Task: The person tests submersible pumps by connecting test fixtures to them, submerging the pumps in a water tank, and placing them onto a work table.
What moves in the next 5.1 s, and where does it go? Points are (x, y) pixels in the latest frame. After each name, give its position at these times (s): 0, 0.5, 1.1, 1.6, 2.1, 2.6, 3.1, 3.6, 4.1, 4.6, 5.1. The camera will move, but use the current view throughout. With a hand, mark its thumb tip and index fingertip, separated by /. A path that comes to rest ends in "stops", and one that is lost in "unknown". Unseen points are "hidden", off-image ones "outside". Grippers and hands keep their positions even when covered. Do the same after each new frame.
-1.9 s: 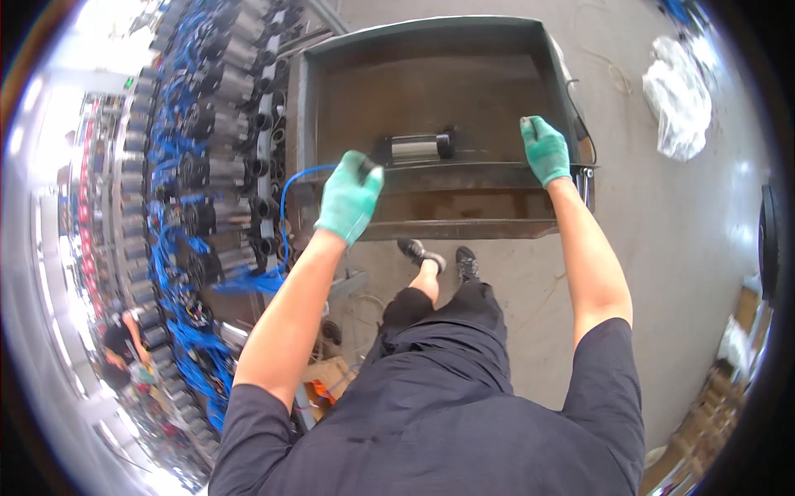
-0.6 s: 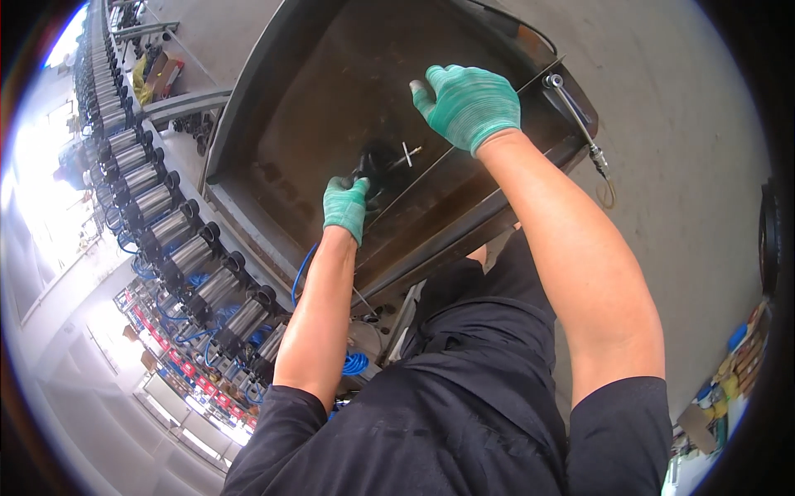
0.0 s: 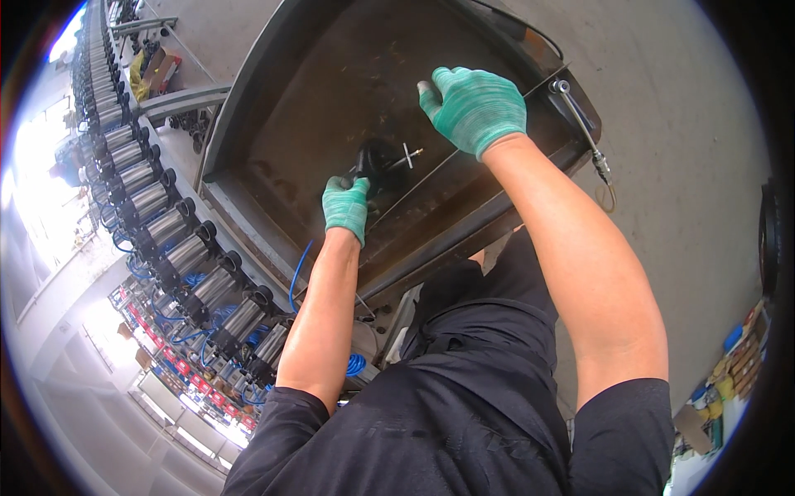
silver and black submersible pump: (375, 167) (376, 167) (375, 166) (375, 166) (368, 167) (293, 256) (368, 285) (386, 255) (406, 228) stops
metal T-handle test fixture: hidden hidden hidden hidden hidden (248, 305) (248, 305) (316, 333) (333, 307) (323, 331) (331, 312)
metal T-handle test fixture: (406, 156) (406, 156) (406, 156) (406, 156) (406, 156) (374, 187) (450, 213) (467, 197) (480, 185) (482, 188) (475, 190)
right hand: (430, 82)/(450, 91) (430, 83)/(450, 90) (430, 83)/(450, 89) (429, 82)/(449, 90) (426, 83)/(448, 88) (352, 208)/(379, 192) (439, 223)/(437, 229) (465, 224)/(471, 213) (485, 210)/(484, 191) (466, 188)/(489, 201) (474, 193)/(467, 193)

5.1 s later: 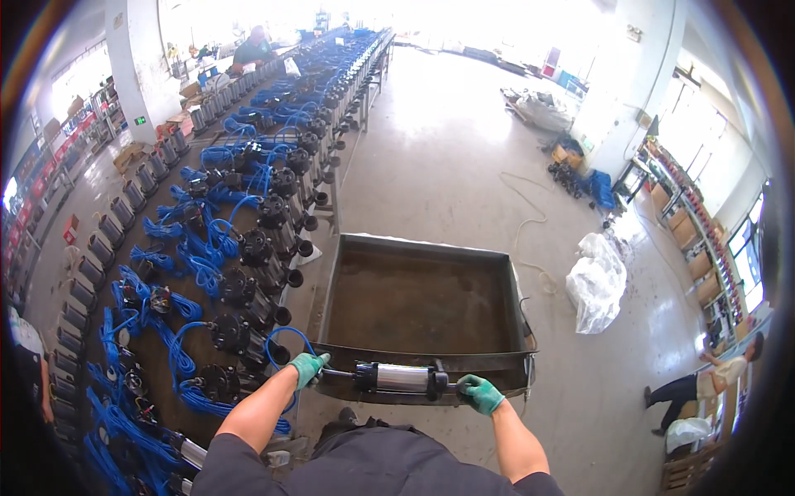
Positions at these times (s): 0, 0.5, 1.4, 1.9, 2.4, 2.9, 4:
metal T-handle test fixture: (335, 373) (332, 371) (331, 369) (327, 372) (314, 354) (320, 347) (308, 344)
metal T-handle test fixture: (456, 387) (450, 384) (449, 385) (451, 387) (466, 382) (466, 387) (522, 386)
left hand: (330, 359)/(327, 370) (323, 357)/(321, 372) (320, 362)/(322, 365) (314, 363)/(315, 365) (307, 353)/(303, 360) (312, 335)/(307, 331) (311, 360)/(312, 353)
right hand: (462, 383)/(458, 382) (457, 389)/(447, 378) (452, 382)/(451, 372) (456, 379)/(448, 376) (467, 388)/(462, 385) (463, 392)/(458, 391) (453, 374)/(463, 364)

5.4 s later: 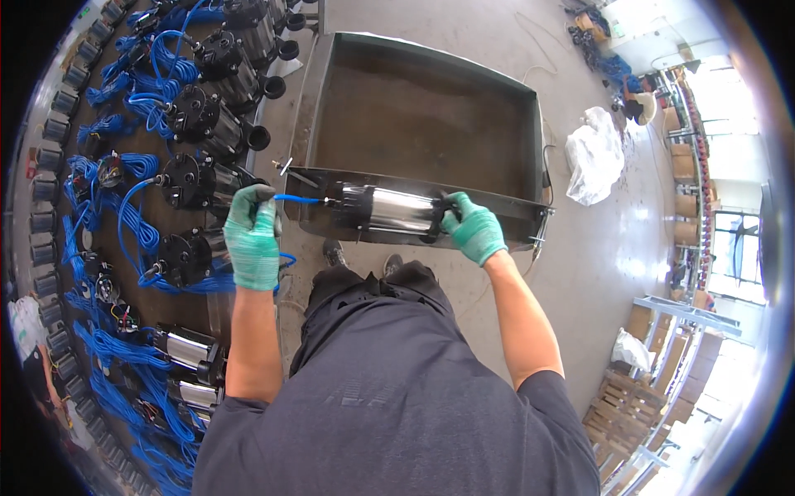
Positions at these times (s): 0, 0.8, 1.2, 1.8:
silver and black submersible pump: (395, 212) (468, 213) (436, 190) (292, 288)
bundled blue power cable: (214, 284) (214, 284) (205, 286) (148, 487)
left hand: (273, 200)/(273, 190) (318, 249)/(316, 241) (247, 252)/(257, 259) (196, 469)/(166, 446)
right hand: (449, 215)/(454, 201) (467, 214)/(466, 204) (474, 221)/(461, 206) (349, 273)/(322, 246)

